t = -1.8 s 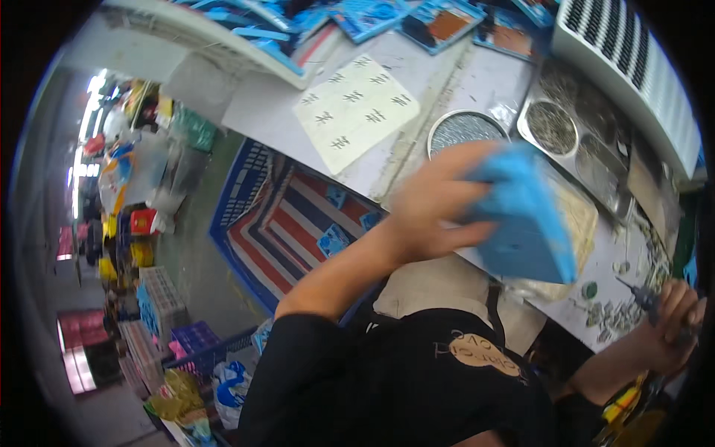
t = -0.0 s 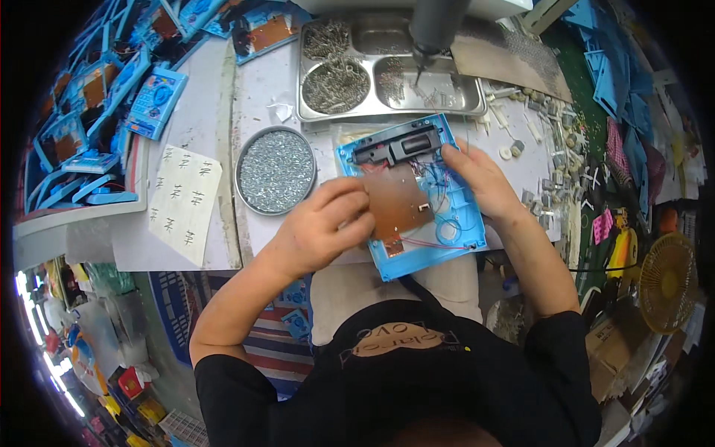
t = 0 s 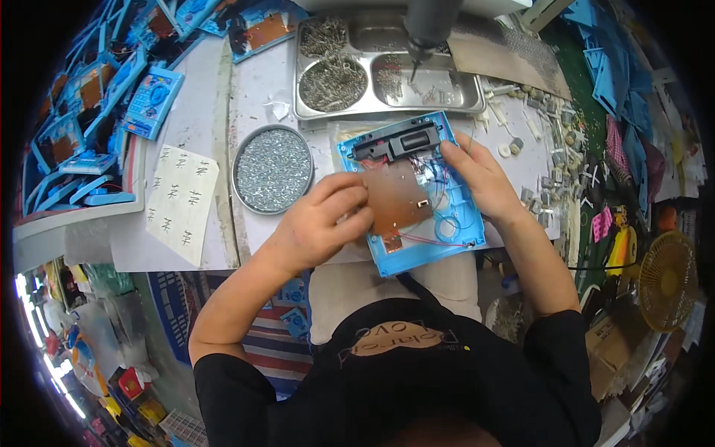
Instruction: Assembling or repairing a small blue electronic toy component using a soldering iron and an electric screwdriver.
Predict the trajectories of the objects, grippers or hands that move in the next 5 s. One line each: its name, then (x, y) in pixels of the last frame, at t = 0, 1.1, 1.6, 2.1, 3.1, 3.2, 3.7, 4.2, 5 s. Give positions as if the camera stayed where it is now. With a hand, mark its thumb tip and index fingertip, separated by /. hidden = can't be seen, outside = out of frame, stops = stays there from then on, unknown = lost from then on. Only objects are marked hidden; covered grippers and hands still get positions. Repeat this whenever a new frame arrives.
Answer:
blue toy housing with circuit board: (410, 193) (396, 181) (396, 183) (396, 184) (395, 178) (392, 174) (398, 186) (391, 185) (393, 182)
left hand: (351, 223)/(366, 212) (392, 223)/(410, 207) (427, 271)/(440, 253) (425, 269)/(441, 240) (366, 256)/(365, 239) (366, 256)/(363, 243) (365, 261)/(364, 250) (360, 258)/(359, 245) (359, 260)/(361, 245)
right hand: (442, 141)/(420, 142) (434, 111)/(448, 114) (471, 287)/(464, 265) (441, 306)/(430, 289) (381, 257)/(379, 240) (391, 263)/(386, 245) outside (509, 8)/(494, 6) (433, 233)/(428, 217)

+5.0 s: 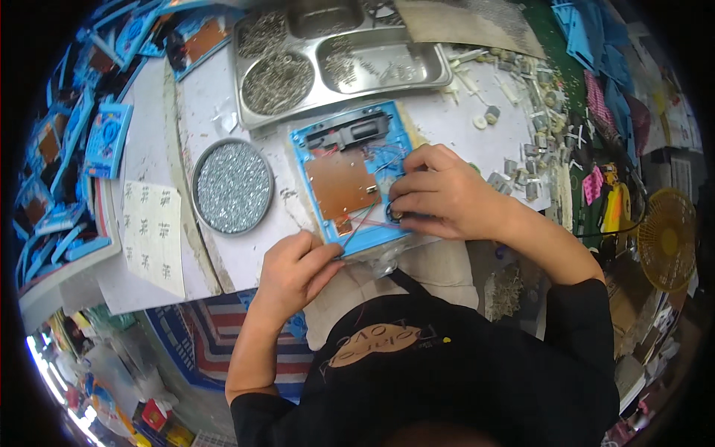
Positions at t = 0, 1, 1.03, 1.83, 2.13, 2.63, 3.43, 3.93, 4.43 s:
translucent white plastic latch: hidden hidden hidden (431, 65) (412, 67) (418, 109) (415, 123) (419, 152) (423, 191)
small metal spring: hidden hidden hidden (375, 69) (375, 73) (364, 76) (362, 77) (346, 79) (398, 209)
left hand: (339, 266)/(337, 251) (368, 65)/(363, 61) (368, 65)/(365, 60) (370, 57)/(360, 92) (366, 56)/(360, 101) (352, 75)/(358, 101) (366, 84)/(356, 93) (342, 83)/(351, 88) (402, 221)/(410, 219)
right hand: (412, 225)/(403, 210) (489, 79)/(491, 63) (489, 76)/(490, 60) (389, 72)/(394, 67) (386, 79)/(389, 64) (368, 65)/(377, 86) (362, 62)/(381, 105) (374, 42)/(374, 28) (381, 192)/(376, 166)

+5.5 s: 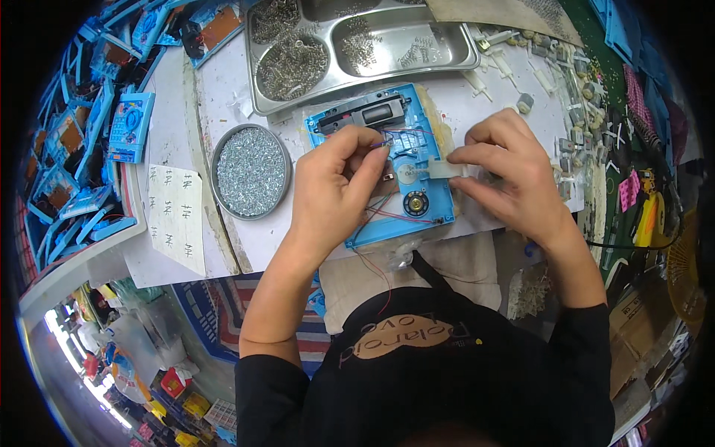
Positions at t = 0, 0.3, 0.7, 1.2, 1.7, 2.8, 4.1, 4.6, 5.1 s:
translucent white plastic latch: (445, 169) (417, 171) (410, 174) (421, 172) stops
small silver motor: hidden hidden hidden hidden (480, 161) (573, 173) (459, 193) (453, 193) (438, 208)
left hand: (384, 154)/(382, 151) (386, 156)/(385, 151) (388, 161)/(384, 155) (369, 181)/(365, 169) (469, 172)/(464, 148) (548, 29)/(546, 27) (436, 219)/(426, 184) (439, 220)/(423, 183) (423, 223)/(426, 214)
right hand: (464, 182)/(462, 159) (440, 181)/(433, 167) (425, 184)/(418, 166) (557, 108)/(553, 95) (487, 179)/(496, 153) (570, 190)/(575, 149) (459, 219)/(446, 167) (454, 220)/(440, 170) (446, 221)/(438, 188)

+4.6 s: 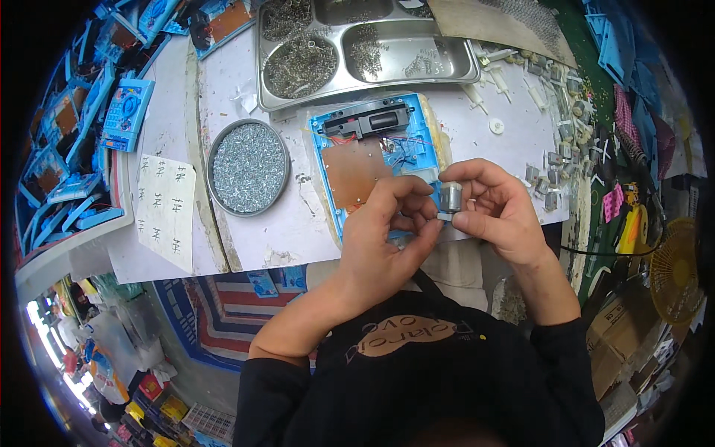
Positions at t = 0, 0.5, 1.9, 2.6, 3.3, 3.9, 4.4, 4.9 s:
small silver motor: (450, 198) (437, 210) (457, 198) (481, 167) (420, 146) hidden hidden hidden
left hand: (436, 224)/(423, 187) (421, 225)/(426, 215) (392, 172)/(384, 140) (411, 155)/(408, 140) (371, 189)/(374, 176) (343, 163)/(345, 153) (369, 197)/(372, 184) (365, 194)/(362, 179)
right hand: (450, 223)/(438, 175) (444, 224)/(437, 192) (461, 206)/(459, 182) (481, 186)/(478, 151) (427, 154)/(422, 135) (388, 144)/(384, 132) (330, 133)/(331, 124) (398, 163)/(395, 149)

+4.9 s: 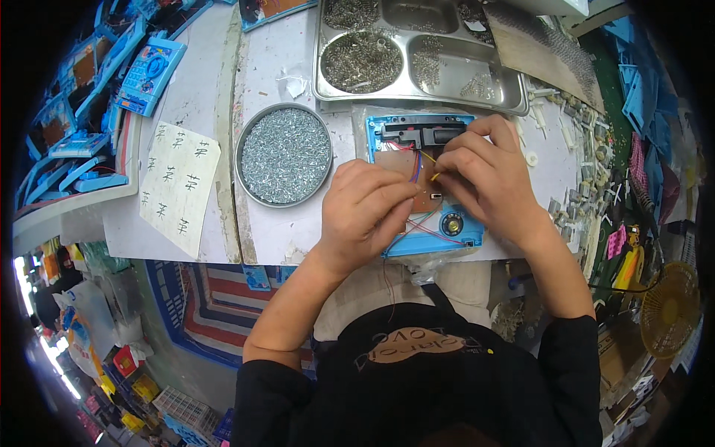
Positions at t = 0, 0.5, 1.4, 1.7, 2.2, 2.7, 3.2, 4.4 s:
black-handled soldering iron: hidden hidden hidden hidden hidden hidden (648, 232) (533, 224)
left hand: (408, 204)/(412, 189) (405, 204)/(412, 193) (441, 163)/(448, 152) (444, 160)/(452, 152) (440, 153)/(440, 143) (448, 164)/(452, 156) (448, 167)/(450, 159) (447, 173)/(454, 160)
right hand: (445, 179)/(449, 166) (435, 176)/(427, 161) (460, 161)/(468, 153) (463, 160)/(472, 152) (442, 186)/(450, 175) (594, 241)/(603, 225) (656, 256)/(654, 243) (518, 228)/(525, 205)

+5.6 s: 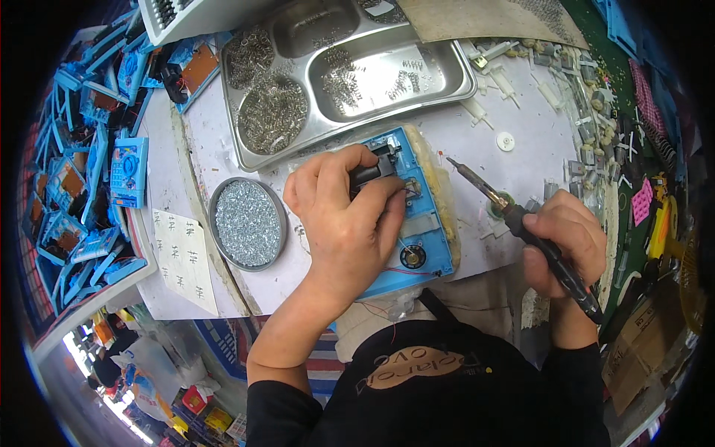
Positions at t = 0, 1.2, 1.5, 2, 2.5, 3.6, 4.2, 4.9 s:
black-handled soldering iron: (530, 232) (515, 248) (508, 255) (503, 254) (504, 254) (525, 249) (531, 232) (449, 197)
left hand: (392, 199)/(394, 186) (402, 205)/(401, 201) (401, 204)/(402, 199) (400, 206)/(405, 200) (402, 208)/(407, 201) (393, 207)/(397, 194) (368, 236)/(387, 216) (362, 200)/(363, 188)
right hand: (520, 241)/(530, 216) (502, 253)/(509, 231) (496, 259)/(499, 238) (491, 255)/(493, 236) (492, 257)/(494, 238) (512, 251)/(517, 229) (522, 239)/(527, 209) (432, 218)/(421, 165)

